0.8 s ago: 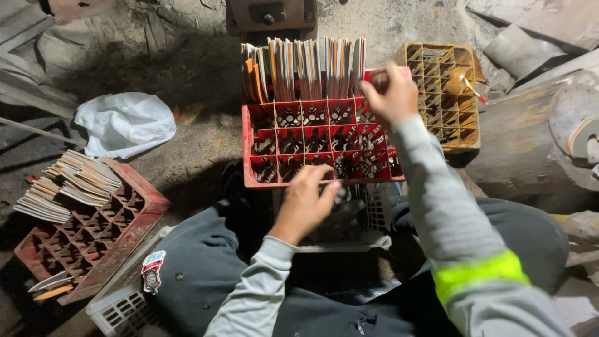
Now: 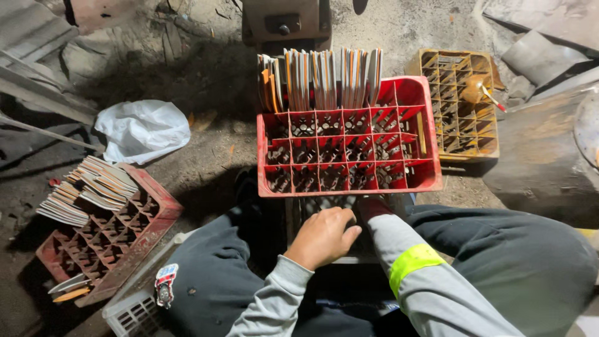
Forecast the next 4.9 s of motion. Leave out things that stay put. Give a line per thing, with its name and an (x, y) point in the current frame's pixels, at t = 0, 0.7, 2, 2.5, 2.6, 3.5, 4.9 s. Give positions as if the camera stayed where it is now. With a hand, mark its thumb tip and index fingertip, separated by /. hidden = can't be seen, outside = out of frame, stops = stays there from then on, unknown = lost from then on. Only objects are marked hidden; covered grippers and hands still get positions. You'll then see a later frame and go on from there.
large gray curved plastic piece: hidden hidden (361, 185) (380, 177) (377, 182) (172, 249) outside
gray crescent plastic piece: hidden hidden (378, 167) (409, 147) (407, 147) (380, 167) (333, 255)
left hand: (357, 230)/(350, 224) (333, 202)/(329, 196) (340, 196)/(329, 178) (335, 226)/(329, 218) (336, 219)/(329, 206) (156, 288)/(147, 279) (334, 265)/(332, 262)
right hand: (343, 192)/(350, 187) (371, 246)/(362, 222) (392, 188)/(391, 182) (413, 177)/(419, 169) (410, 178)/(417, 171) (396, 193)/(398, 186) (339, 199)/(342, 192)

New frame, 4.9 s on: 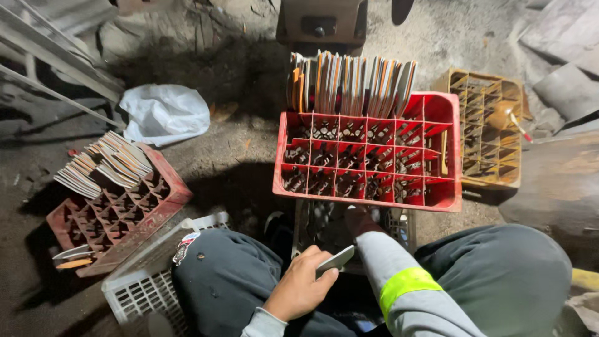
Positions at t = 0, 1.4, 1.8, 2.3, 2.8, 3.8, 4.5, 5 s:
gray crescent plastic piece: (335, 261) (340, 231) (334, 228) (335, 226) (327, 221) (328, 238) (326, 236) (335, 263)
gray crescent plastic piece: hidden (377, 225) (345, 218) (339, 218) (331, 219) (331, 238) (330, 236) (339, 264)
left hand: (335, 271)/(333, 268) (322, 205)/(325, 207) (318, 201)/(336, 201) (307, 195)/(313, 188) (314, 197)/(321, 181) (333, 216)/(333, 196) (334, 219)/(331, 197) (338, 239)/(349, 226)
right hand: (346, 208)/(350, 201) (389, 222)/(373, 213) (348, 231)/(357, 197) (359, 229)/(338, 212) (341, 253)/(333, 217) (362, 207)/(370, 202) (357, 216)/(371, 214) (366, 262)/(360, 256)

